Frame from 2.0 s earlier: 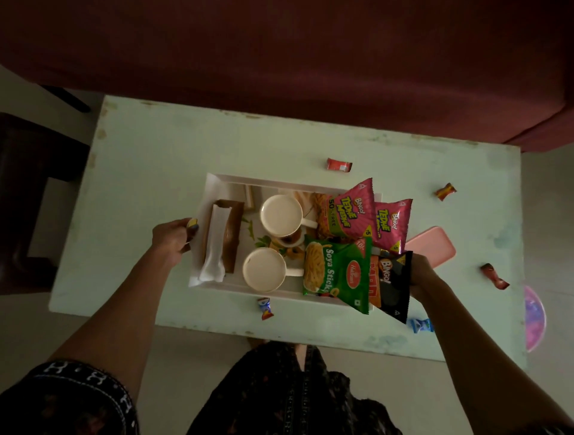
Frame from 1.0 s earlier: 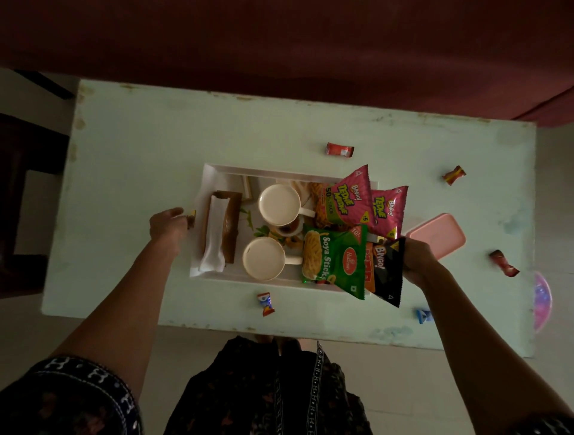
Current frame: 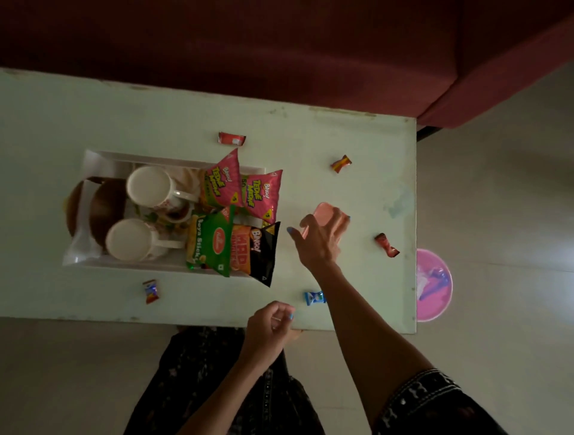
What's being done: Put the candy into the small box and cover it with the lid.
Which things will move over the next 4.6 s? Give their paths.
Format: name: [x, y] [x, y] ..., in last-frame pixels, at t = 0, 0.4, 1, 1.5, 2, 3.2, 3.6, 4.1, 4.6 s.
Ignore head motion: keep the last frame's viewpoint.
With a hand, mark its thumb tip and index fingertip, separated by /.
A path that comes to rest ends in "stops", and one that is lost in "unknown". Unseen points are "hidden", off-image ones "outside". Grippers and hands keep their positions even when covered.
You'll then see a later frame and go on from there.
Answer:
pink lid: [324, 222] [327, 260] [352, 239] [359, 230] stops
small clear plastic box: hidden [318, 287] [312, 270] [314, 263] [311, 252] stops
blue wrapped candy: [315, 298] [315, 298] [315, 298] [315, 298] [315, 298] [326, 266] [309, 236] stops
blue and orange wrapped candy: [151, 291] [151, 291] [151, 291] [151, 291] [151, 291] hidden [306, 249] stops
dark red wrapped candy: [387, 245] [387, 245] [387, 245] [387, 245] [387, 245] [387, 245] [378, 239] [379, 268] [303, 261]
left hand: [289, 313]/[293, 312] [308, 263]/[317, 271] [297, 264]/[305, 268] [287, 265]/[305, 279] [228, 311]/[228, 320] [314, 259]/[313, 253] [309, 262]/[304, 251] [306, 273]/[305, 261] [302, 279]/[302, 269]
right hand: [292, 231]/[300, 227] [313, 272]/[334, 247] [338, 248]/[356, 229] [327, 266]/[330, 261] [326, 294]/[331, 287] [330, 269]/[327, 263] [377, 253]/[370, 238] [370, 275]/[369, 268] [327, 242]/[321, 231]

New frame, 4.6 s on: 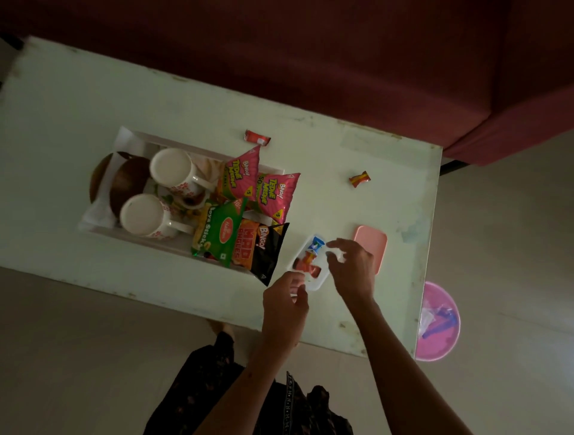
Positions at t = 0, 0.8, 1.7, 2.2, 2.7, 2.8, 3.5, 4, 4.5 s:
pink lid: [370, 246] [370, 246] [370, 246] [370, 246] [370, 246] [368, 249] [346, 298] [315, 292] [315, 292]
small clear plastic box: [313, 263] [313, 263] [313, 263] [313, 263] [313, 263] [319, 262] [313, 291] [293, 295] hidden
blue wrapped candy: [317, 245] [317, 245] [317, 245] [317, 245] [317, 245] [317, 245] [310, 274] hidden hidden
blue and orange wrapped candy: [309, 257] [309, 257] [309, 257] [309, 257] [309, 257] [309, 257] [305, 288] hidden hidden
dark red wrapped candy: [307, 268] [307, 268] [307, 268] hidden hidden hidden [307, 301] hidden hidden
gold and brown wrapped candy: [360, 179] [335, 195] [334, 199] hidden hidden hidden [315, 283] hidden hidden
red and white wrapped candy: [257, 138] hidden [279, 99] [304, 183] [327, 258] [327, 258] [325, 284] hidden hidden
left hand: [301, 285]/[303, 275] [267, 120]/[266, 115] [284, 106]/[282, 109] [321, 250]/[319, 247] [314, 270]/[315, 242] [314, 270]/[311, 238] [293, 305]/[298, 286] [284, 303]/[296, 285] [304, 316]/[303, 259]
right hand: [333, 253]/[329, 241] [337, 210]/[335, 199] [341, 214]/[333, 200] [342, 250]/[347, 246] [358, 253]/[379, 251] [352, 253]/[385, 250] [318, 302]/[359, 294] [287, 303]/[329, 285] [300, 314]/[336, 276]

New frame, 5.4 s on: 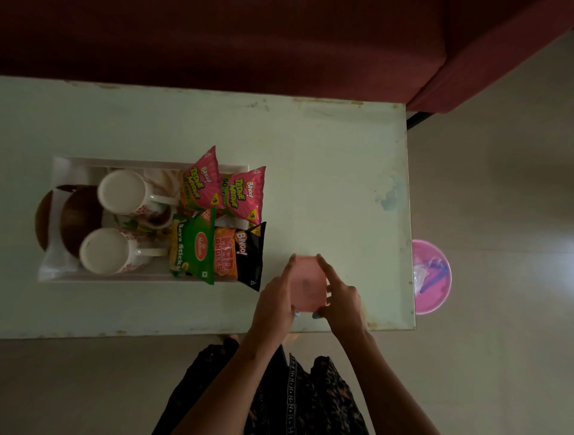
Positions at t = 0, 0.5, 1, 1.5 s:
pink lid: [308, 283] [308, 284] [298, 238] [279, 229]
left hand: [300, 301]/[288, 249] [292, 307]/[285, 254] [278, 326]/[276, 314] [250, 326]/[253, 319]
right hand: [322, 309]/[321, 254] [321, 303]/[335, 267] [311, 252]/[312, 249] [292, 241]/[292, 237]

